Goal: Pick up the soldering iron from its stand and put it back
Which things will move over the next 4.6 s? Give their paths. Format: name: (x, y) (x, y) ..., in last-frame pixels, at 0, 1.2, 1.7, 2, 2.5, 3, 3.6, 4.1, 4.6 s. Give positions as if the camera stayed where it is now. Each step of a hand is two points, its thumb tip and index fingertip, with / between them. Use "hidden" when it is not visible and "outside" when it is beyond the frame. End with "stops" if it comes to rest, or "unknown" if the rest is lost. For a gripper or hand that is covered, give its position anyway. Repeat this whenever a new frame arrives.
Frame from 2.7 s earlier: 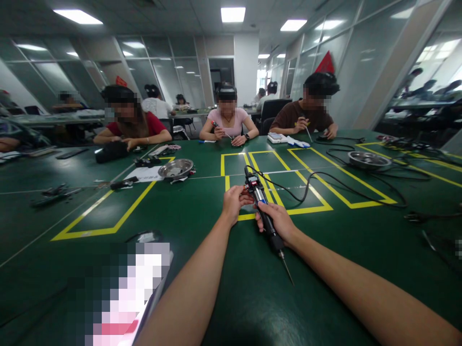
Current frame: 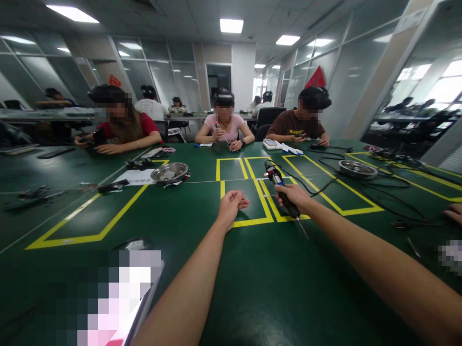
black corded soldering iron / electric screwdriver with blue band: (284, 195) (263, 221) (264, 224) (265, 223) (264, 225) (287, 227) (356, 187) (323, 189) (262, 217)
left hand: (242, 192)/(242, 195) (242, 193)/(242, 197) (244, 193)/(242, 200) (243, 193)/(243, 198) (245, 193)/(242, 199) (242, 190)/(242, 195) (250, 198)/(247, 196) (247, 194)/(246, 198) (243, 191)/(244, 198)
right hand: (275, 188)/(278, 193) (258, 210)/(257, 222) (258, 211)/(257, 223) (258, 212)/(254, 218) (258, 214)/(256, 223) (280, 222)/(281, 228) (360, 190)/(358, 192) (313, 188)/(319, 192) (258, 210)/(258, 216)

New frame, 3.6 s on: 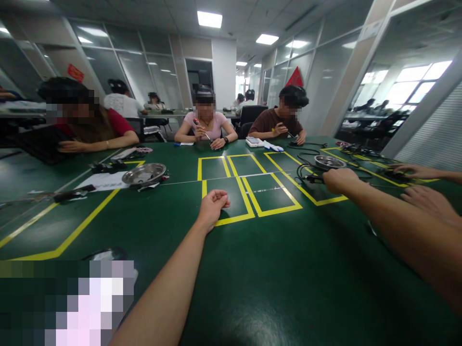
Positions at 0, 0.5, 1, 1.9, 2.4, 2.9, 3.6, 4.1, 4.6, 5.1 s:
black corded soldering iron / electric screwdriver with blue band: (326, 180) (299, 183) (241, 214) (246, 217) (246, 218) (247, 218) (247, 219) (263, 218) (328, 180) (297, 196)
left hand: (229, 197)/(226, 195) (226, 193)/(226, 197) (222, 190)/(224, 196) (223, 193)/(226, 197) (223, 193)/(226, 198) (224, 193)/(226, 198) (225, 193)/(225, 198) (228, 191)/(228, 196) (231, 197)/(229, 195) (227, 193)/(228, 197)
right hand: (329, 182)/(329, 185) (290, 183)/(296, 186) (235, 208)/(237, 214) (241, 207)/(240, 219) (240, 208)/(240, 218) (241, 209)/(240, 219) (241, 210)/(239, 217) (256, 212)/(257, 216) (315, 182)/(323, 184) unknown

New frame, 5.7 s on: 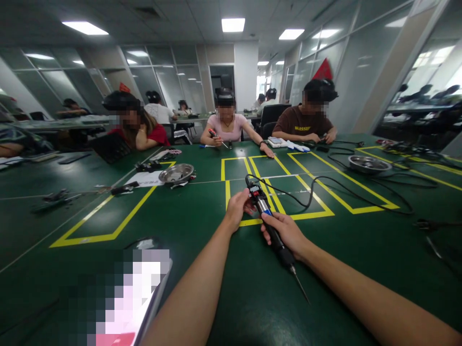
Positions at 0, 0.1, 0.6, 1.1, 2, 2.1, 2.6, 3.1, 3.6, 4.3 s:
black corded soldering iron / electric screwdriver with blue band: (270, 224) (271, 223) (272, 223) (272, 224) (354, 185) (372, 173) (369, 186) (334, 189) (264, 219) (270, 221)
left hand: (247, 190)/(253, 198) (252, 193)/(254, 201) (250, 192)/(253, 200) (250, 193)/(252, 200) (257, 197)/(252, 196) (259, 198)/(253, 195) (259, 199)/(256, 196) (256, 195)/(253, 199) (248, 191)/(250, 199) (248, 193)/(251, 198)
right hand: (264, 215)/(263, 225) (265, 213)/(264, 222) (267, 212)/(266, 223) (267, 213)/(266, 225) (344, 190)/(354, 191) (362, 183)/(371, 180) (370, 192)/(370, 188) (325, 193)/(334, 193) (257, 211)/(257, 217) (265, 210)/(262, 217)

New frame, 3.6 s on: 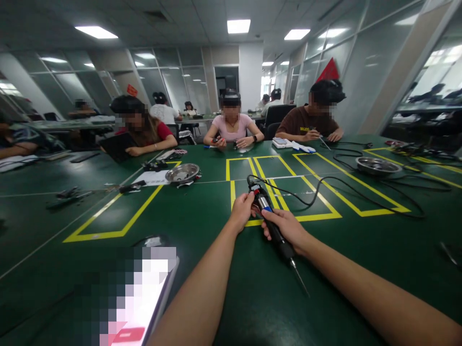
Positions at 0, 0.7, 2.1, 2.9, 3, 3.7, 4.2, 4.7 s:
right hand: (264, 212)/(263, 218) (273, 211)/(269, 218) (274, 214)/(268, 218) (279, 206)/(265, 217) (278, 207)/(265, 218) (276, 211)/(265, 216) stops

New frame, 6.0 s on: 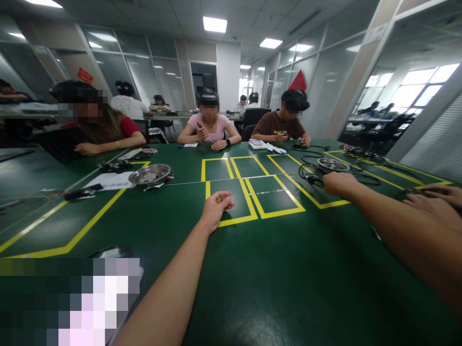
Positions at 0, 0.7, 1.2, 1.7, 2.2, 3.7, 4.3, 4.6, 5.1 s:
black corded soldering iron / electric screwdriver with blue band: hidden (312, 180) (296, 182) (245, 211) (253, 218) stops
left hand: (233, 198)/(230, 195) (231, 198)/(230, 196) (230, 198)/(230, 196) (218, 188)/(227, 195) (229, 195)/(232, 199) stops

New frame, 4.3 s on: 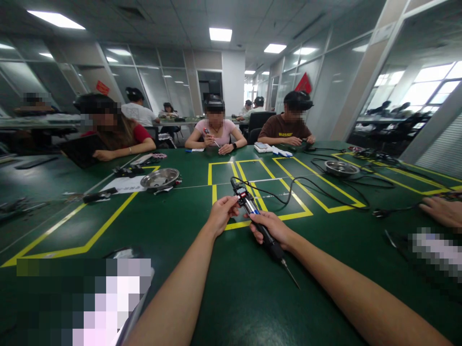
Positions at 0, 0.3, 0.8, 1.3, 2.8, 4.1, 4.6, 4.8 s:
black corded soldering iron / electric screwdriver with blue band: (259, 223) (258, 225) (259, 224) (296, 202) (253, 218) (262, 222) (337, 184) (336, 190)
right hand: (253, 215)/(249, 217) (252, 217)/(249, 220) (252, 217)/(251, 221) (286, 203)/(289, 205) (246, 213)/(247, 217) (255, 214)/(255, 218) (330, 192)/(336, 191) (336, 196)/(337, 193)

